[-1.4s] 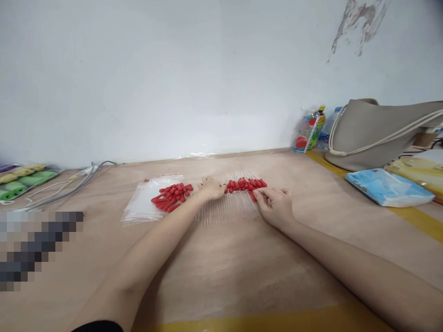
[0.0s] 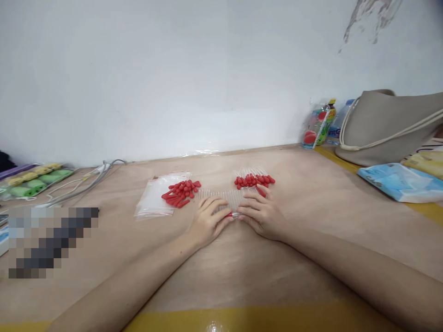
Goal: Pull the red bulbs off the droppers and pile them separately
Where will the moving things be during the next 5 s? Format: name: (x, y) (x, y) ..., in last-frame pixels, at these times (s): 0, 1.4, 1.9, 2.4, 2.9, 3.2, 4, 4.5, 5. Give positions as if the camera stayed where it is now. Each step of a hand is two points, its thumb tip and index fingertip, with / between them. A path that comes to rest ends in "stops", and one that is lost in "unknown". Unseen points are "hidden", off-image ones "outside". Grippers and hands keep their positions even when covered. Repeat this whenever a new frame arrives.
red dropper bulb: (230, 215) (229, 225) (202, 194) (169, 192) hidden hidden hidden hidden hidden
clear glass dropper tube: (237, 215) (237, 224) (255, 189) (252, 197) hidden hidden hidden hidden hidden
red dropper bulb: hidden hidden hidden hidden hidden hidden (222, 186) (225, 210) (230, 215)
clear glass dropper tube: hidden hidden hidden hidden hidden hidden (229, 171) (240, 210) (237, 215)
left hand: (231, 218)/(233, 211) (229, 226)/(232, 225) (200, 198)/(205, 194) (171, 191)/(167, 186) (173, 183)/(170, 181) (230, 189)/(224, 190) (221, 191)/(220, 191) (219, 215)/(221, 212) (231, 218)/(234, 214)
right hand: (241, 215)/(237, 213) (253, 226)/(239, 224) (263, 191)/(258, 187) (254, 197)/(253, 196) (251, 200)/(253, 194) (257, 193)/(257, 196) (259, 192)/(257, 183) (246, 212)/(241, 203) (243, 218)/(237, 211)

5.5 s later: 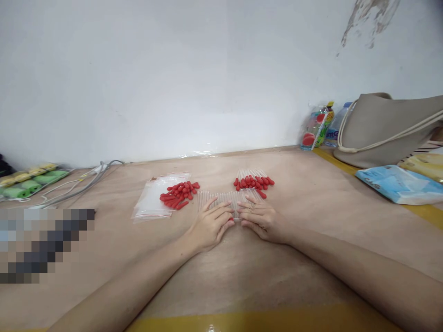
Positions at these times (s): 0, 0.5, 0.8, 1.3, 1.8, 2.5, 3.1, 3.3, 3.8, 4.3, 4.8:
red dropper bulb: (231, 219) (217, 213) (185, 183) (166, 193) hidden hidden hidden hidden hidden hidden hidden
clear glass dropper tube: (237, 219) (248, 195) (251, 192) (246, 200) hidden hidden hidden hidden hidden hidden hidden
red dropper bulb: hidden hidden hidden hidden hidden (238, 186) (219, 207) (224, 212) (230, 216) (233, 219) (231, 225)
clear glass dropper tube: hidden hidden hidden hidden hidden hidden (237, 206) (238, 212) (236, 216) (237, 220) (237, 224)
left hand: (232, 222)/(236, 220) (214, 215)/(218, 212) (185, 184)/(188, 180) (168, 196)/(163, 193) (167, 184)/(162, 185) (240, 183)/(232, 186) (215, 209)/(214, 209) (220, 216)/(220, 215) (232, 220)/(234, 214) (233, 222)/(236, 220) (232, 226)/(234, 226)
right hand: (245, 222)/(235, 220) (255, 199)/(250, 194) (255, 196)/(251, 192) (244, 205)/(245, 199) (246, 205)/(248, 200) (257, 195)/(261, 203) (248, 210)/(245, 190) (243, 218)/(237, 205) (242, 218)/(236, 215) (243, 224)/(233, 219) (248, 228)/(236, 222)

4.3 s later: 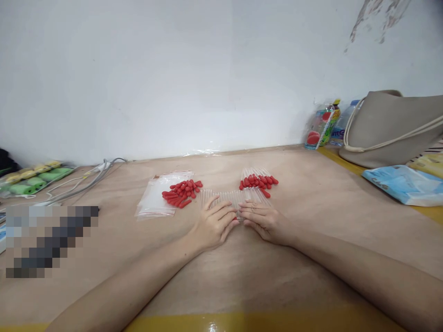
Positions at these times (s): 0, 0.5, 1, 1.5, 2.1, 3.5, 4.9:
red dropper bulb: (236, 218) (234, 224) (233, 231) (208, 193) (171, 185) hidden hidden
clear glass dropper tube: (241, 219) (241, 224) (241, 230) (259, 189) (256, 197) hidden hidden
red dropper bulb: hidden hidden hidden hidden hidden (243, 183) (229, 217)
left hand: (236, 221)/(239, 219) (235, 225)/(238, 226) (233, 231)/(236, 232) (205, 200)/(214, 193) (174, 184)/(174, 178) (246, 187)/(238, 188) (234, 223)/(235, 209)
right hand: (246, 223)/(237, 218) (252, 227)/(240, 221) (259, 232)/(242, 226) (268, 196)/(261, 186) (259, 200)/(259, 199) (263, 195)/(261, 195) (244, 218)/(236, 213)

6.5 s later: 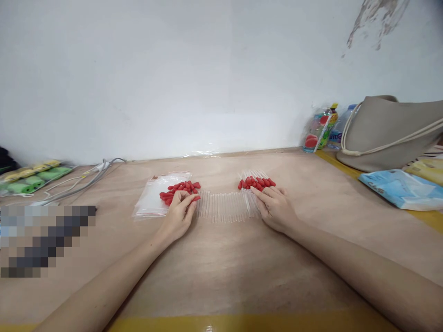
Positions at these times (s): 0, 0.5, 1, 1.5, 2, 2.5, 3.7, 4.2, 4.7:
red dropper bulb: (196, 198) (167, 184) (173, 197) hidden hidden hidden hidden hidden hidden
clear glass dropper tube: (249, 191) (245, 199) (241, 209) hidden hidden hidden hidden hidden hidden
red dropper bulb: hidden hidden hidden hidden (239, 183) (236, 203) (239, 231) (264, 188) (269, 193)
clear glass dropper tube: hidden hidden hidden hidden hidden (226, 201) (231, 230) (207, 193) (203, 203)
left hand: (195, 202)/(200, 196) (169, 189)/(165, 186) (175, 195)/(173, 194) (219, 194)/(218, 194) (238, 181)/(241, 180) (221, 202)/(226, 201) (222, 231)/(227, 231) (197, 203)/(206, 195) (201, 202)/(203, 202)
right hand: (258, 197)/(250, 190) (246, 201)/(245, 204) (235, 215)/(239, 206) (249, 205)/(250, 203) (260, 196)/(261, 200) (248, 207)/(249, 194) (244, 231)/(241, 228) (269, 191)/(264, 186) (270, 195)/(273, 196)

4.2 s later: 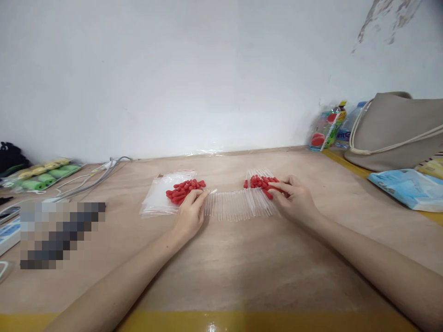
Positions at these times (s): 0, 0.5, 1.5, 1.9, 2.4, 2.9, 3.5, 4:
clear glass dropper tube: (212, 192) (208, 201) hidden hidden hidden hidden hidden hidden
red dropper bulb: hidden hidden (252, 182) (248, 183) hidden hidden hidden (282, 181)
clear glass dropper tube: hidden hidden hidden hidden (236, 206) (237, 221) (239, 229) (211, 186)
left hand: (202, 201)/(211, 193) (206, 200)/(208, 200) (259, 178)/(249, 182) (248, 184)/(244, 189) (236, 222)/(235, 211) (232, 225)/(235, 222) (230, 233)/(236, 231) (204, 195)/(209, 188)
right hand: (274, 190)/(269, 186) (275, 194)/(279, 195) (278, 185)/(277, 187) (269, 189)/(269, 195) (246, 214)/(247, 217) (243, 222)/(242, 220) (251, 229)/(245, 228) (281, 183)/(277, 179)

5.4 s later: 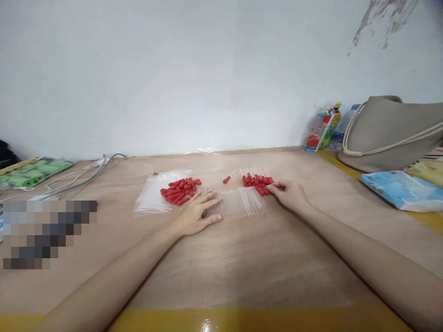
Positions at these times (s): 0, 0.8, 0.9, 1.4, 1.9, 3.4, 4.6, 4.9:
red dropper bulb: (226, 180) (219, 182) (224, 186) (230, 202) (236, 224) (273, 185) hidden hidden
clear glass dropper tube: (233, 172) (226, 171) (230, 175) (235, 206) (231, 224) (199, 202) hidden hidden
left hand: (219, 218)/(222, 200) (221, 179)/(219, 185) (224, 186)/(222, 193) (226, 211)/(225, 200) (227, 225)/(224, 224) (200, 205)/(201, 202) (195, 198)/(198, 194) (197, 199)/(199, 193)
right hand: (269, 186)/(269, 189) (270, 184)/(269, 186) (263, 187)/(263, 190) (247, 200)/(247, 205) (239, 225)/(240, 223) (274, 185)/(271, 184) unknown

